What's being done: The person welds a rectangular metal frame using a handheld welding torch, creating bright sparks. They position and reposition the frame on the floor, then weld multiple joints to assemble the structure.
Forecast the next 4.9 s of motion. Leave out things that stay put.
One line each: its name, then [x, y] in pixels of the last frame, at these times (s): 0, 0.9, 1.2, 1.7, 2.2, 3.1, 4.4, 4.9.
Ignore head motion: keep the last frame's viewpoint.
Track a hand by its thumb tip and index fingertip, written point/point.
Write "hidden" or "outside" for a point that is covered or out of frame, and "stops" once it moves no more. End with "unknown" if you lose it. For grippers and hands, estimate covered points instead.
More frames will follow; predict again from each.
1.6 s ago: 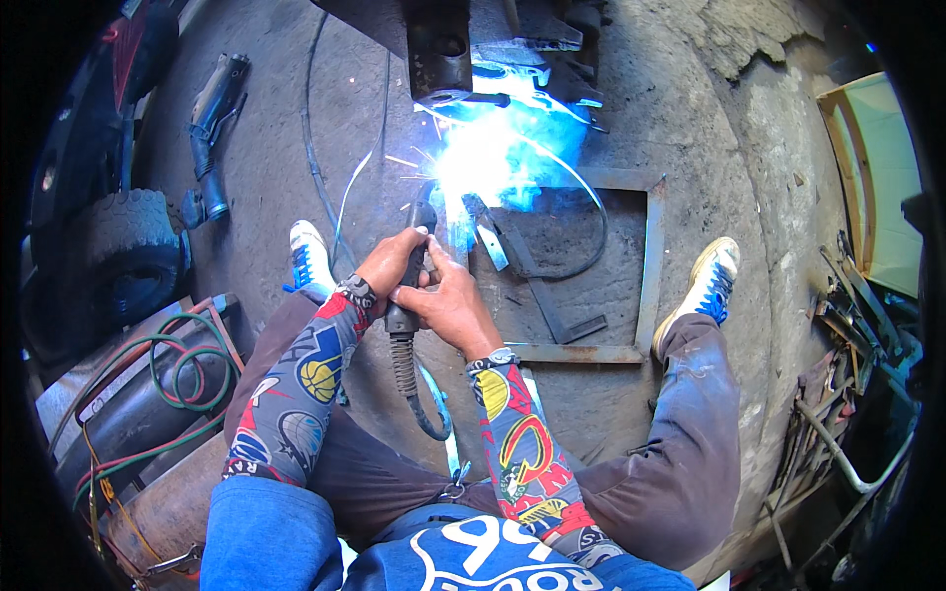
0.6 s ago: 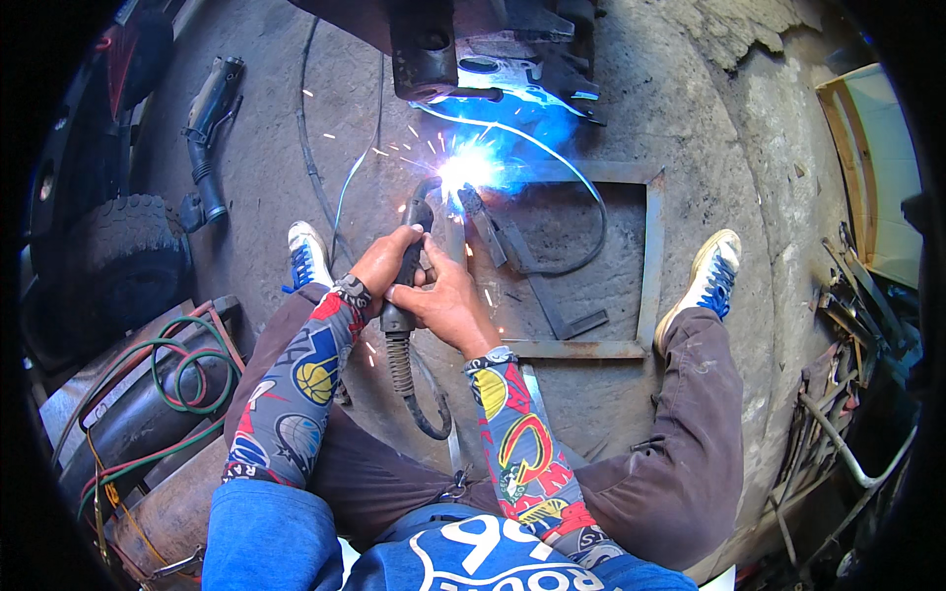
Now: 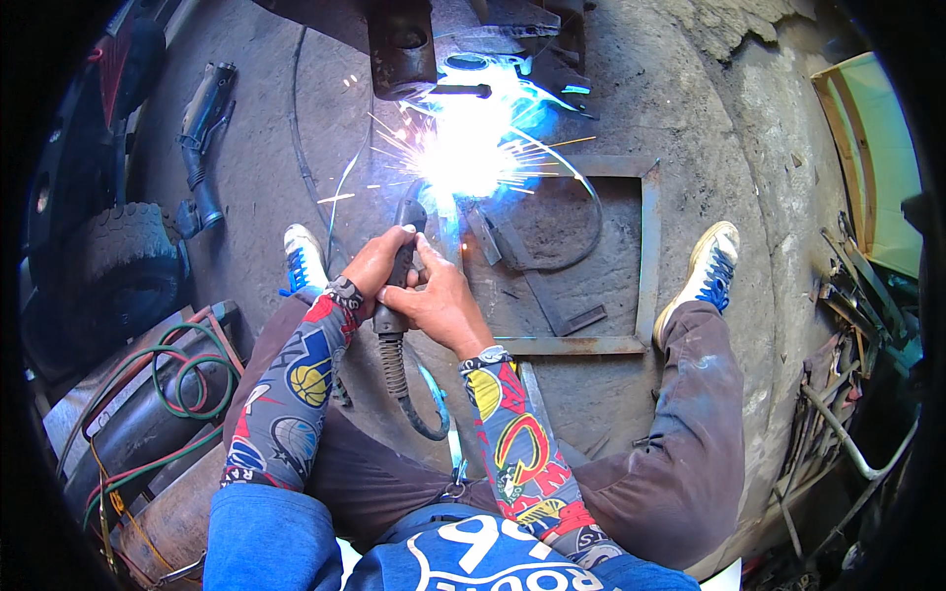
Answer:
right hand: [387, 294]/[425, 240] [386, 298]/[423, 242] [388, 292]/[425, 237] [385, 289]/[423, 234] [384, 292]/[423, 239] [383, 290]/[424, 237] [493, 243]/[489, 264] [485, 258]/[477, 284]

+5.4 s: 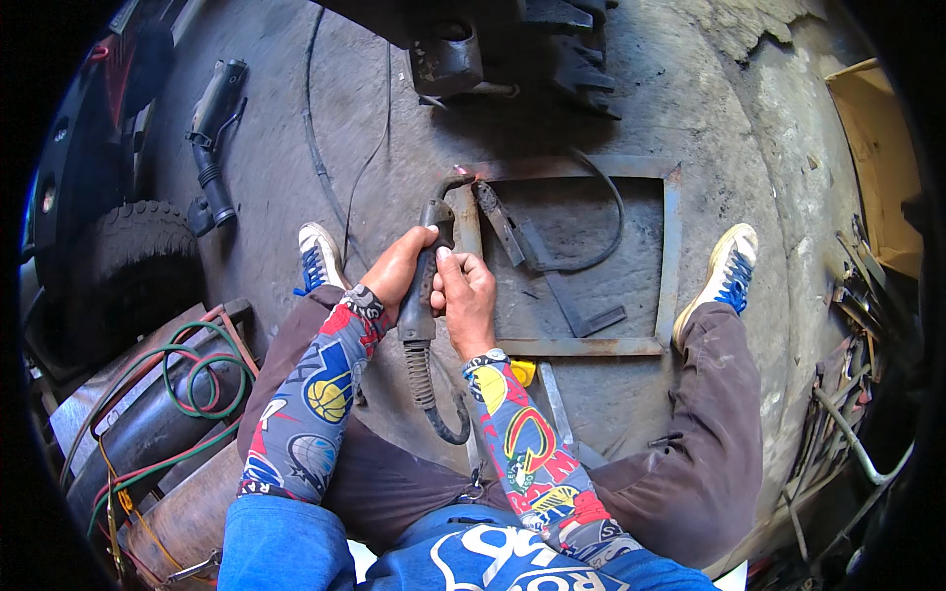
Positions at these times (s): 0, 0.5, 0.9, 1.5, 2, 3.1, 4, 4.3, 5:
black handheld welding torch: [424, 269] [419, 263] [413, 260] [415, 260] [416, 259] [374, 299] [615, 187] [631, 182] [623, 196]
left hand: [433, 230]/[442, 265] [427, 225]/[438, 259] [422, 220]/[433, 255] [423, 221]/[435, 252] [424, 221]/[436, 254] [365, 294]/[384, 299] [637, 163]/[633, 179] [644, 172]/[636, 186] [640, 189]/[629, 206]
right hand: [443, 250]/[441, 267] [436, 246]/[436, 266] [433, 243]/[435, 263] [436, 243]/[436, 265] [433, 242]/[433, 263] [505, 388]/[527, 348] [636, 198]/[649, 174] [644, 189]/[646, 180] [632, 204]/[639, 201]

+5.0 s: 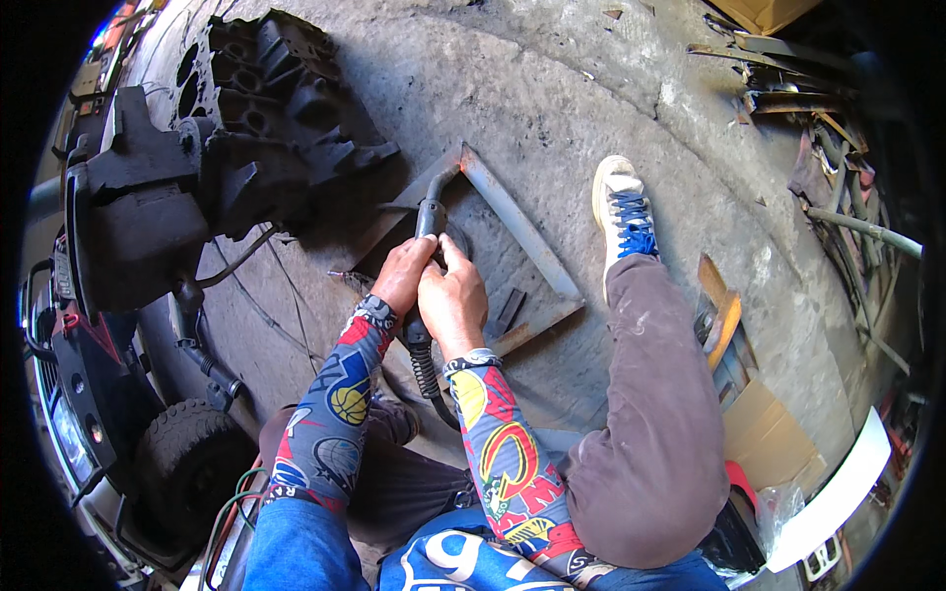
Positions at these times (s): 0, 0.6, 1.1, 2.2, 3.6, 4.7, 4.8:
black handheld welding torch: [424, 254] [427, 254] [430, 252] [427, 253] [426, 237] stops
left hand: [431, 236]/[441, 252] [433, 236]/[442, 254] [436, 235]/[446, 250] [433, 234]/[443, 250] [428, 208]/[442, 226] stops

